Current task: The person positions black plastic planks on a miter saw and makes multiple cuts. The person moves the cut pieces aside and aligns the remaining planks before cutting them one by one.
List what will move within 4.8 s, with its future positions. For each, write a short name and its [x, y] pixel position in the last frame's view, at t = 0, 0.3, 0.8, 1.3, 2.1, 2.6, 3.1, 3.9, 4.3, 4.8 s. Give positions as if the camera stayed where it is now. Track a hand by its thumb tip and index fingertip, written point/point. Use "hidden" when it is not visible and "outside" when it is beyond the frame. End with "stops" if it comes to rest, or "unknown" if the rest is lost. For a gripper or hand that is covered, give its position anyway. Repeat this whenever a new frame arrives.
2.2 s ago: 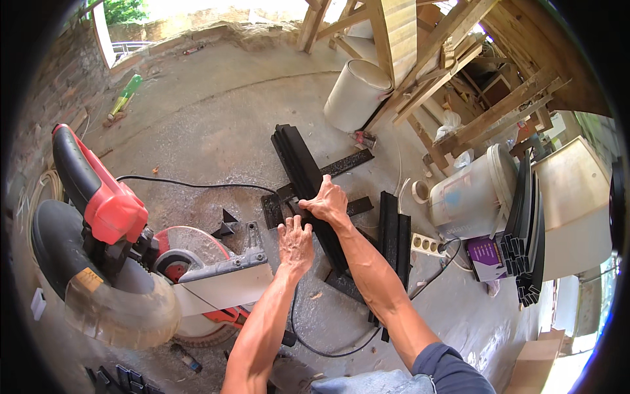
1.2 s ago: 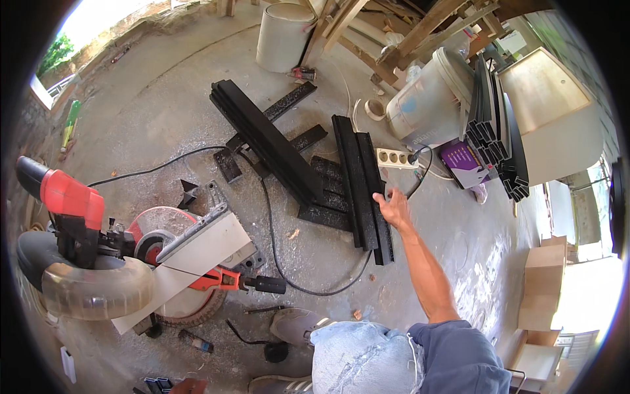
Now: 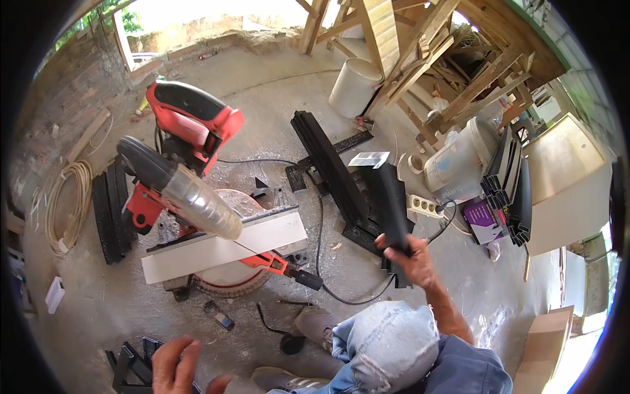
black plastic plank: [392, 212] [271, 318] [174, 357] [155, 352] [95, 350] [87, 347] [88, 346] [176, 300] [185, 272] [214, 281]
left hand: [216, 381]/[192, 346] [280, 382]/[273, 358] [192, 365]/[176, 352] [172, 359]/[156, 347] [90, 346]/[91, 338] [151, 371]/[104, 320] [151, 384]/[97, 321] [94, 379]/[98, 393] [147, 313]/[152, 311] [177, 272]/[177, 266]
right hand: [385, 253]/[382, 242] [294, 318]/[283, 307] [198, 372]/[146, 337] outside/[61, 358] [161, 353]/[151, 345] [182, 370]/[126, 359] [192, 384]/[146, 324] [238, 298]/[225, 274] [235, 277]/[227, 254] [266, 283]/[248, 259]

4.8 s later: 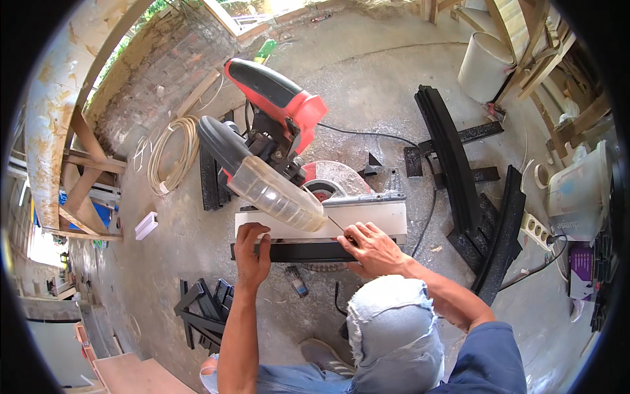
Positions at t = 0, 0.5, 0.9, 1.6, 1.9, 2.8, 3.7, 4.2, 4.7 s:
black plastic plank: [298, 252] [272, 229] [272, 224] [268, 219] [272, 218] [277, 216] [277, 215] [275, 217] [273, 221]
left hand: [262, 236]/[264, 230] [283, 246]/[282, 220] [268, 234]/[270, 213] [259, 233]/[259, 213] [265, 232]/[266, 213] [277, 231]/[273, 214] [278, 230]/[274, 222] [281, 211]/[275, 204] [289, 198]/[285, 196]
right hand: [350, 267]/[339, 239] [325, 242]/[321, 222] [333, 232]/[335, 213] [348, 235]/[348, 220] [349, 234]/[349, 219] [336, 229]/[341, 221] [337, 227]/[340, 225] [337, 227]/[341, 225] [348, 231]/[349, 225]

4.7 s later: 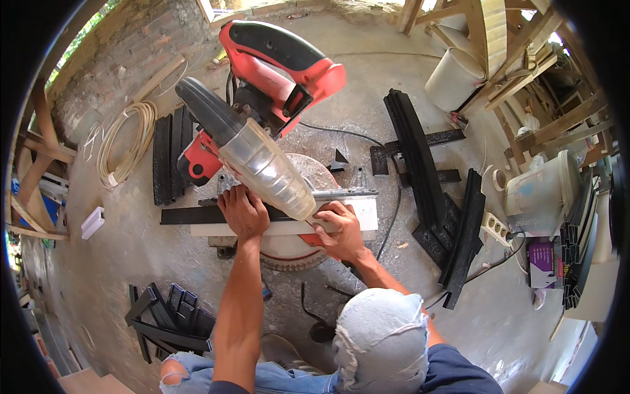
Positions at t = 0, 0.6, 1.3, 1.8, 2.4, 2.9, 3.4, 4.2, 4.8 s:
black plastic plank: [234, 215] [228, 213] [221, 215] [229, 210] stops
red and black miter saw: [254, 140] [254, 140] [268, 134] [293, 150] [267, 166] [260, 162] [264, 166] [267, 175] [267, 173]
right hand: [316, 226]/[317, 219] [339, 213]/[339, 210] [203, 19]/[211, 24] [303, 37]/[285, 26] [336, 45]/[338, 105] [324, 37]/[332, 95] [346, 45]/[345, 104] [363, 61]/[358, 118] [361, 60]/[355, 114]

